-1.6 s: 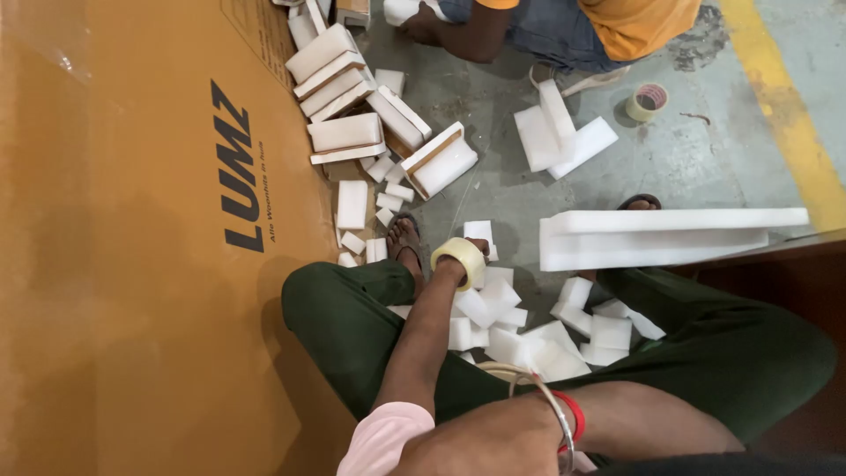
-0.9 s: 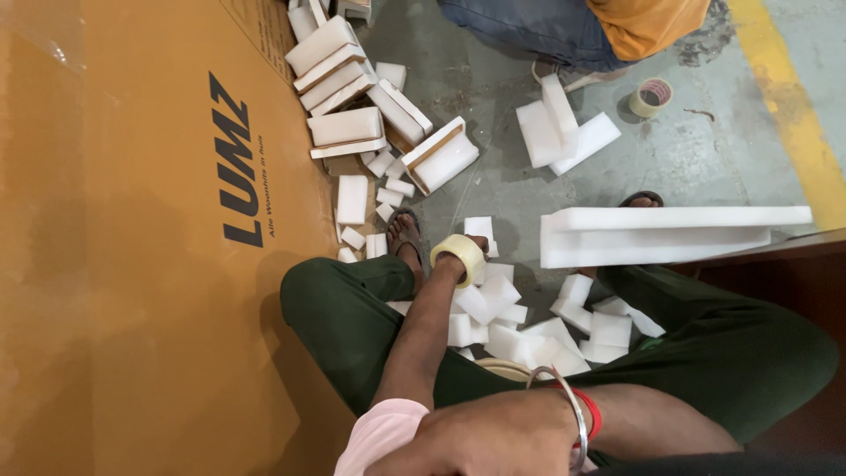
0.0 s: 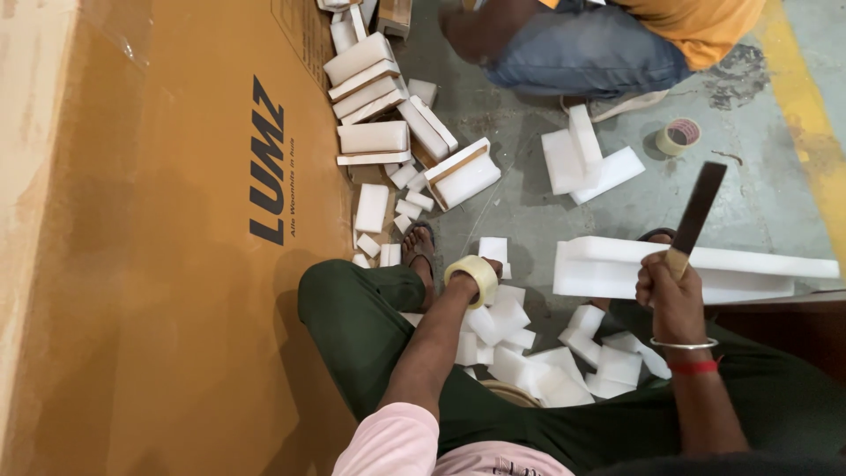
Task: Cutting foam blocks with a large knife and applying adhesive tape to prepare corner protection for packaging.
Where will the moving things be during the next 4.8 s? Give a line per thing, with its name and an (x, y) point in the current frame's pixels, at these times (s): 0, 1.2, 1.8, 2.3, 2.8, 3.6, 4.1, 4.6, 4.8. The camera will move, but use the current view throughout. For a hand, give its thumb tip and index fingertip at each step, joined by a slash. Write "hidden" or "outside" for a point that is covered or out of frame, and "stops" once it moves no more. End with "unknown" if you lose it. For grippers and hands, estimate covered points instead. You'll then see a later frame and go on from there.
large knife with wooden handle: (693, 222) (677, 229) (675, 230) (675, 229) (671, 227) stops
left hand: (493, 282)/(495, 274) (490, 280)/(494, 274) (498, 279)/(502, 274) (496, 279)/(499, 275) (498, 282)/(503, 277) (464, 308)/(472, 300) (495, 287)/(504, 277) stops
right hand: (649, 260)/(641, 265) (632, 258)/(638, 265) stops

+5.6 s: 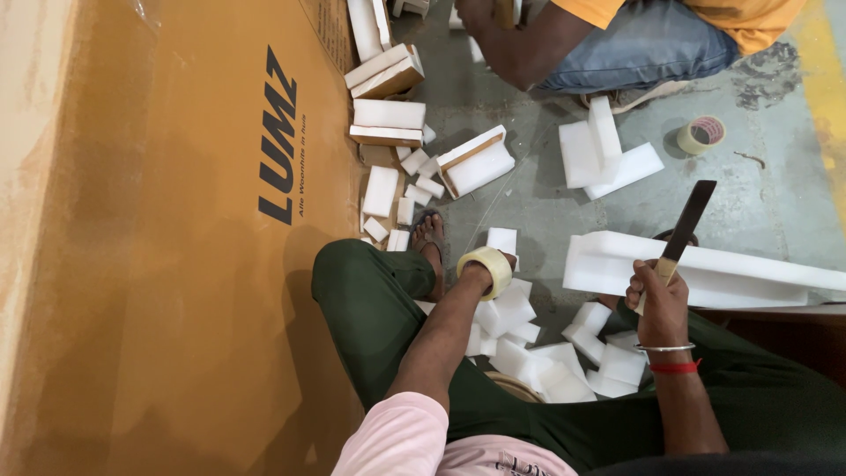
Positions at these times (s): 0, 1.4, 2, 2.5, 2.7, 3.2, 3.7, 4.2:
large knife with wooden handle: (682, 234) (687, 237) (664, 241) (686, 235) (684, 234) (684, 237) (676, 238) (638, 246)
long white L-shaped foam strip: (693, 271) (693, 274) (682, 269) (689, 269) (689, 269) (685, 270) (677, 268) (672, 268)
left hand: (494, 277)/(503, 269) (587, 267)/(589, 237) (578, 266)/(574, 226) (602, 226)/(613, 198) (601, 259)/(599, 197) (579, 259)/(576, 228) (578, 254)/(572, 223) (552, 255)/(548, 231)
right hand: (637, 263)/(640, 270) (642, 265)/(645, 270) (629, 269)/(632, 272) (640, 263)/(644, 267) (639, 265)/(642, 268) (638, 264)/(641, 268) (633, 267)/(635, 269) (624, 278)/(616, 272)

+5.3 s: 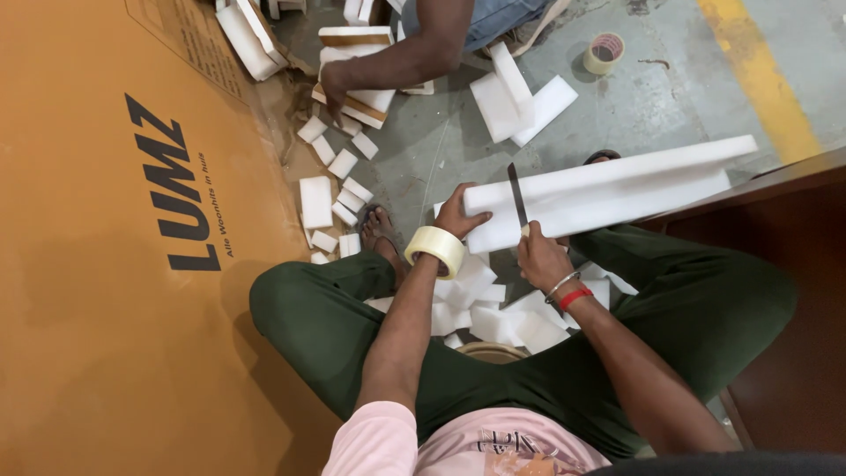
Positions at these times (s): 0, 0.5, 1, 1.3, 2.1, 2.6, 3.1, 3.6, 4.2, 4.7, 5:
large knife with wooden handle: (520, 208) (516, 207) (517, 208) (519, 210) (513, 198) (502, 170) (512, 198) (510, 205) (512, 220) (505, 208) (510, 220)
right hand: (521, 239)/(527, 241) (518, 241)/(530, 237) (517, 246)/(530, 240) (520, 250)/(532, 244) (516, 236)/(528, 232) (510, 217)/(520, 210) (518, 232)/(528, 228) (515, 238)/(526, 231) (517, 249)/(531, 244) (513, 228)/(520, 228) (518, 243)/(525, 243)

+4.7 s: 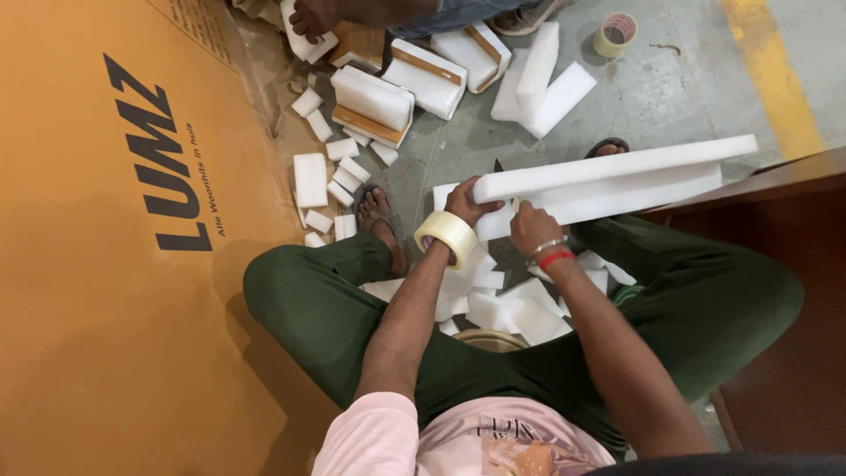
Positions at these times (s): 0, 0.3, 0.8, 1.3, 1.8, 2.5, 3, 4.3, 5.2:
large knife with wooden handle: (510, 196) (514, 208) (515, 213) (530, 273) (606, 219) (669, 194) (552, 195) (505, 189) (507, 203)
long white L-shaped foam strip: (608, 182) (607, 186) (611, 183) (609, 186) (623, 191) (633, 195) (591, 197) (582, 189) (585, 190)
small white foam corner piece: hidden hidden hidden hidden (500, 240) (526, 251) (526, 251) hidden hidden
left hand: (503, 204)/(492, 181) (503, 203)/(494, 182) (504, 206)/(494, 184) (504, 205)/(493, 182) (478, 255)/(480, 235) (553, 207)/(541, 164) (484, 202)/(477, 174) (487, 212)/(479, 189) (491, 211)/(482, 185)
right hand: (518, 216)/(524, 217) (521, 232)/(528, 232) (518, 233)/(525, 235) (539, 291)/(546, 290) (628, 267)/(624, 272) (652, 238)/(648, 234) (554, 238)/(563, 231) (507, 230)/(518, 226) (512, 242)/(523, 242)

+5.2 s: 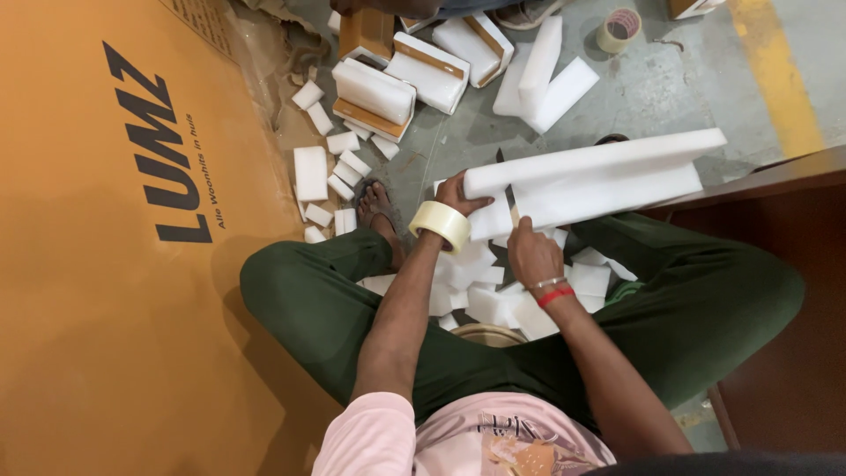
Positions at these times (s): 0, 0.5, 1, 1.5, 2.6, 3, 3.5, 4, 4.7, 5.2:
large knife with wooden handle: (509, 194) (497, 164) (516, 209) (511, 199) (526, 250) (531, 254) (585, 210) (629, 193) (556, 184) (521, 189)
long white L-shaped foam strip: (590, 181) (591, 180) (594, 182) (599, 184) (600, 184) (618, 178) (618, 178) (618, 178) (578, 184) (579, 182)
small white foam corner piece: hidden hidden hidden hidden hidden (490, 192) (536, 264) (548, 266) (548, 266) hidden
left hand: (493, 203)/(484, 176) (496, 205)/(478, 173) (502, 198)/(489, 178) (504, 200)/(490, 180) (509, 201)/(493, 179) (494, 200)/(475, 175) (510, 276)/(515, 235) (501, 207)/(472, 169) (481, 194)/(473, 165) (494, 202)/(484, 170)
right hand: (513, 233)/(525, 234) (506, 208)/(514, 208) (522, 237)/(531, 238) (518, 224)/(524, 224) (541, 278)/(546, 278) (552, 280)/(558, 281) (610, 249)/(606, 260) (636, 235)/(626, 236) (564, 227)/(566, 224) (522, 235)/(533, 230)

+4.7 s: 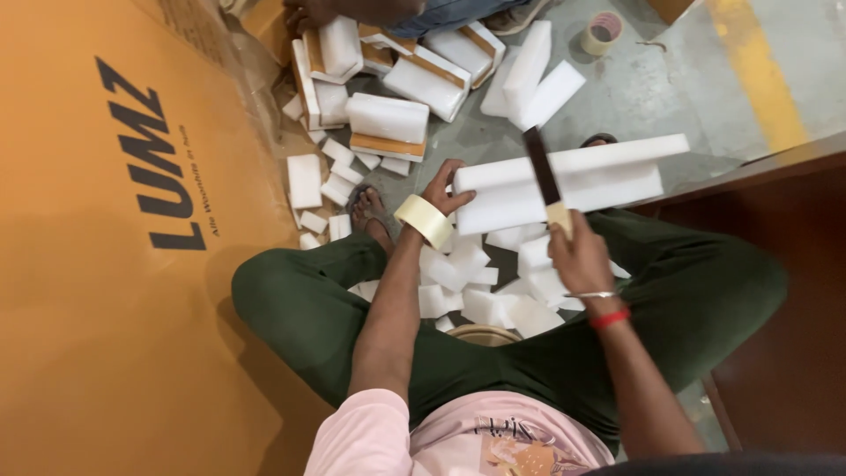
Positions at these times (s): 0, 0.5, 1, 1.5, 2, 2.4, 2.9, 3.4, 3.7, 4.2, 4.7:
large knife with wooden handle: (547, 182) (513, 189) (512, 190) (508, 179) (501, 171) (507, 192) (500, 166) (509, 200) (498, 189) (511, 212) (512, 233)
left hand: (474, 195)/(465, 167) (487, 202)/(476, 171) (490, 199)/(479, 175) (490, 200)/(480, 176) (489, 200)/(480, 177) (491, 202)/(479, 174) (496, 199)/(485, 175) stops
right hand: (556, 225)/(558, 222) (516, 234)/(527, 229) (516, 236)/(527, 231) (512, 222)/(524, 219) (509, 215)/(520, 212) (514, 226)/(523, 223) (511, 208)/(518, 204) (517, 229)/(524, 225) (510, 213)/(516, 208) (518, 234)/(526, 232) (521, 257)/(528, 256)

